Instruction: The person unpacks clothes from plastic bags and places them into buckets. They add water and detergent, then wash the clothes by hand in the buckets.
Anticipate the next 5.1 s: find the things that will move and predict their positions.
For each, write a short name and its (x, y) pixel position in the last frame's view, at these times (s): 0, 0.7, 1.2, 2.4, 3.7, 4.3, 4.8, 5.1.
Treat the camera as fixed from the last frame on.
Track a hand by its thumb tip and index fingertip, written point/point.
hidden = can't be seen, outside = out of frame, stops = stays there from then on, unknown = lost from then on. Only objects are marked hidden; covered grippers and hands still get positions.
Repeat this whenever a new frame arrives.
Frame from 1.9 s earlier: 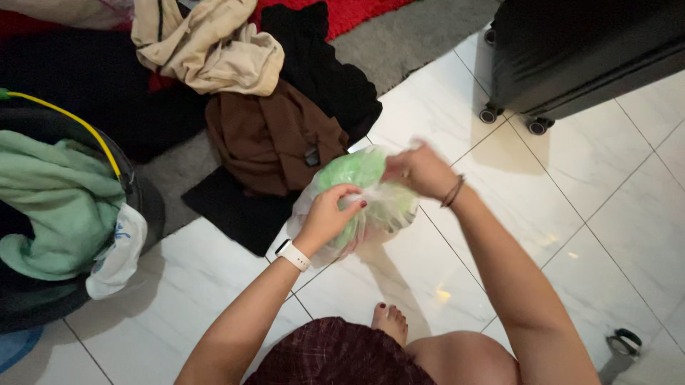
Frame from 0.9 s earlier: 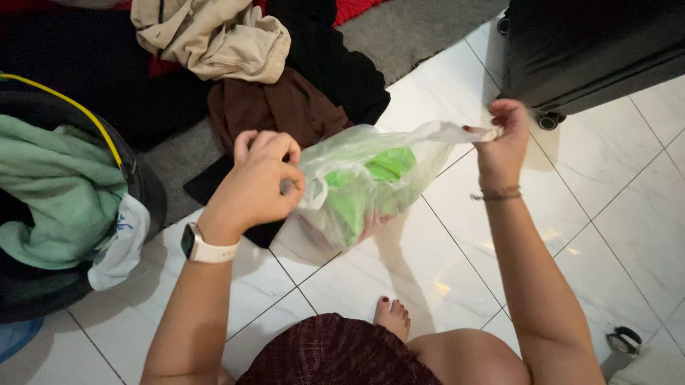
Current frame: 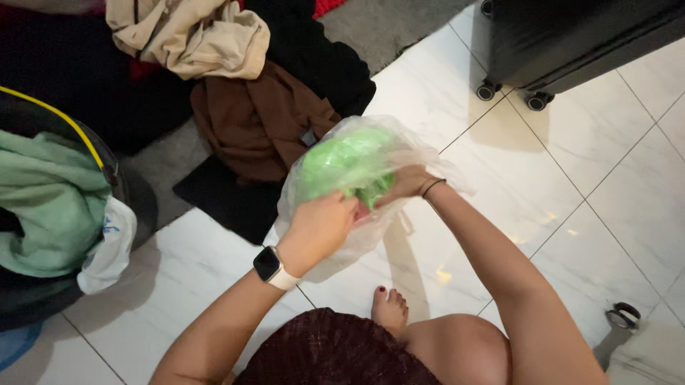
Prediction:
clear plastic bag: (353, 187) (335, 174) (362, 168) (344, 183) (308, 201) stops
bright green item in plastic wrap: (348, 166) (418, 146) (507, 159) (460, 178) stops
red plastic bag: hidden (337, 210) (337, 210) (339, 210) (219, 241) outside outside outside
left hand: (348, 220)/(347, 214) (292, 199)/(307, 162) (306, 213)/(320, 205) (302, 223)/(299, 198) (180, 248)/(196, 210) outside outside outside
right hand: (374, 200)/(373, 168) (484, 138)/(464, 115) (527, 174)/(531, 165) (366, 213)/(365, 211) (262, 159)/(244, 154) (70, 95)/(62, 92) outside outside

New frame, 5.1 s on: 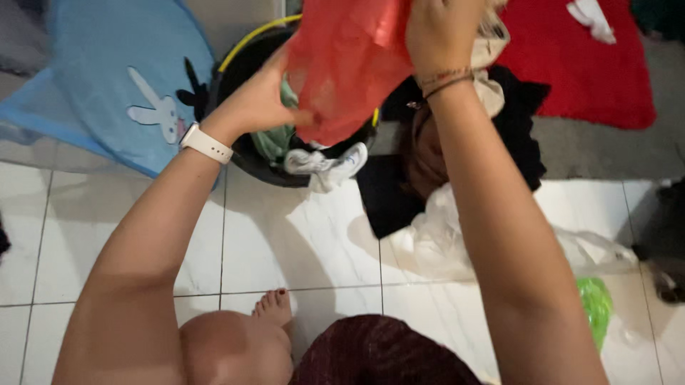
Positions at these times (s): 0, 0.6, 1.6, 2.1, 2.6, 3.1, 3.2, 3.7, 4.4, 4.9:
clear plastic bag: (444, 235) (444, 235) (515, 259) (512, 256) (516, 257) (493, 246) (484, 247) (502, 252) stops
red plastic bag: (348, 64) (557, 289) (570, 330) stops
black garment: (464, 275) (464, 275) (464, 275) (464, 275) (464, 275) (464, 275) (464, 275) (522, 269) (452, 280) (488, 285)
khaki shorts: (564, 249) (564, 249) (564, 249) (564, 249) (575, 259) stops
left hand: (316, 117)/(305, 38) (485, 213)/(501, 203) (483, 259)/(531, 244) (464, 242)/(493, 238) (481, 252)/(513, 211) (449, 249)/(484, 217) (442, 247)/(477, 215) (459, 252)/(502, 200) (451, 272)/(495, 227) (445, 259)/(487, 215)
right hand: outside (544, 295)/(543, 266) (481, 262)/(490, 260) (502, 232)/(505, 229) (537, 261)/(532, 247) (466, 276)/(463, 240) (461, 276)/(461, 238) (526, 257)/(519, 233) (469, 277)/(458, 274) (503, 295)/(498, 291)

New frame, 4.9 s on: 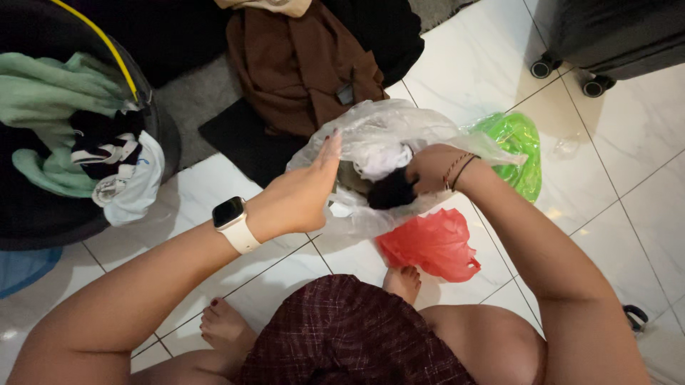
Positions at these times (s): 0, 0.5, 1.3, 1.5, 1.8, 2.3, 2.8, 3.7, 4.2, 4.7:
clear plastic bag: (380, 160) (386, 166) (354, 161) (353, 152) (361, 155) (352, 169) (346, 218) stops
black garment: (393, 189) (338, 210) (489, 114) (574, 100) (581, 116) (641, 162) (644, 135) (305, 134) (314, 101) (312, 53)
khaki shorts: (351, 184) (368, 168) (391, 144) (432, 125) (464, 100) (508, 98) (521, 84) (361, 69) (367, 75) (380, 39)
left hand: (310, 209)/(331, 132) (326, 199)/(332, 135) (297, 186)/(317, 112) (304, 187)/(323, 112) (315, 190)/(338, 117) (291, 201)/(310, 148) (353, 201)/(356, 134) (306, 105)/(341, 109) (323, 141)/(356, 139) (246, 101)/(333, 67)
right hand: (414, 190)/(410, 186) (318, 189)/(317, 180) (518, 98)/(516, 83) (577, 97)/(578, 84) (583, 137)/(587, 130) (405, 262)/(413, 254) (401, 252)/(402, 241) (373, 177)/(360, 158) (355, 197)/(366, 155) (366, 132)/(352, 96)

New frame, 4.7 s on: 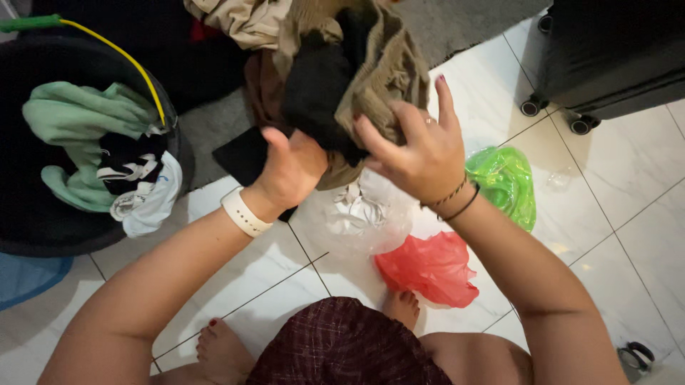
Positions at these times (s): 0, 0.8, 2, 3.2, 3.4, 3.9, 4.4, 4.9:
clear plastic bag: (356, 212) (356, 212) (356, 212) (367, 185) (358, 194) (341, 220) (262, 251) (268, 259)
red plastic bag: (428, 267) (428, 267) (428, 267) (428, 267) (428, 267) (428, 267) (385, 252) (385, 206)
black garment: (321, 86) (474, 67) (350, 201) (350, 201) (350, 201) (350, 201) (350, 201) hidden
khaki shorts: (375, 75) (244, 98) (277, 120) (365, 200) (350, 211) (342, 228) (241, 278) (245, 281)
left hand: (263, 124)/(339, 98) (172, 47)/(171, 25) (257, 102)/(268, 41) (347, 203)/(366, 146) (326, 220)/(344, 169) (321, 245)/(325, 216) (247, 248)/(233, 225) (354, 223)/(345, 162)
right hand: (366, 154)/(354, 123) (638, 52)/(587, 44) (384, 182)/(380, 134) (338, 230)/(328, 215) (366, 198)/(363, 184) (360, 221)/(352, 192) (381, 282)/(370, 238) (393, 177)/(385, 167)

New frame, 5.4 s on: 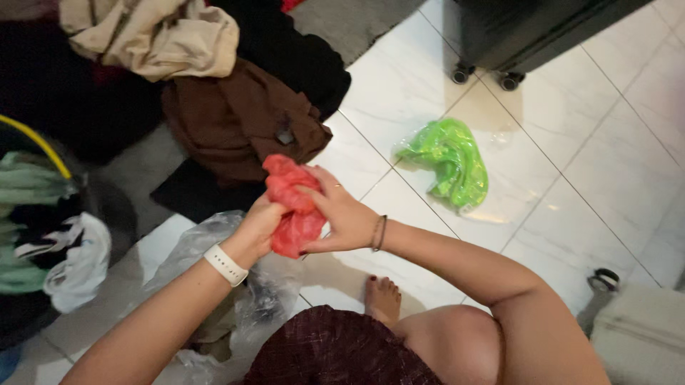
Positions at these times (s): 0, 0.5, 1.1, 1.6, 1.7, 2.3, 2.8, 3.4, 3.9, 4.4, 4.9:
clear plastic bag: (230, 294) (230, 294) (225, 292) (208, 315) (217, 307) (198, 314) (199, 311) (205, 325) stops
red plastic bag: (293, 205) (501, 116) (461, 95) stops
white baby bib with owl print: (81, 265) (81, 265) (81, 265) (81, 265) (81, 265) (81, 265) outside (74, 258) (116, 252) (109, 249) (47, 270)
left hand: (300, 202)/(304, 189) (281, 207)/(292, 198) (192, 357)/(146, 316) (202, 325)/(193, 309) (189, 327)/(181, 310) (178, 341)/(169, 318) (179, 338)/(173, 314) (18, 280)/(49, 239) outside outside outside
right hand: (311, 235)/(299, 186) (495, 122)/(499, 103) (302, 263)/(269, 223) (214, 325)/(218, 312) (153, 280)/(167, 269) (55, 196)/(64, 195) outside (134, 266)/(130, 271) (167, 244)/(149, 203) (181, 255)/(143, 196) (94, 269)/(35, 217)

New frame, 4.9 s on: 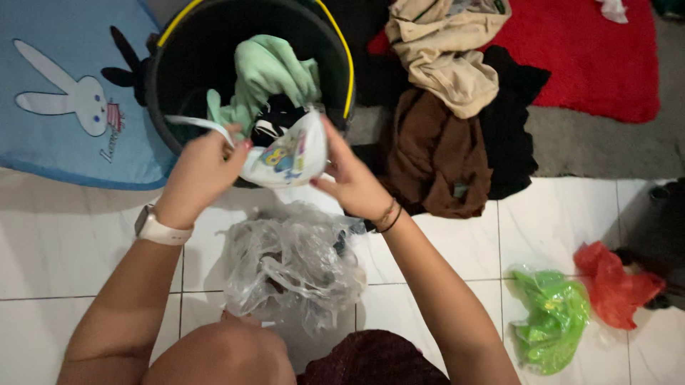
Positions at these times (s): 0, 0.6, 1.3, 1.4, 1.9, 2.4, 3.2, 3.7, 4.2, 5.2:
clear plastic bag: (294, 267) (294, 267) (304, 256) (301, 260) (272, 307) outside hidden hidden hidden outside
white baby bib with owl print: (287, 155) (292, 136) (241, 126) stops
black bucket with yellow handle: (252, 88) (260, 95) (266, 96) (259, 85) (236, 106) hidden hidden hidden hidden outside
left hand: (249, 146)/(243, 129) (279, 136)/(281, 125) (287, 276)/(312, 242) (296, 273)/(316, 256) (240, 325)/(254, 303) unknown
right hand: (318, 183)/(325, 122) (340, 68)/(350, 53) (314, 5)/(320, 7) outside/(302, 6) (264, 105)/(266, 115) unknown

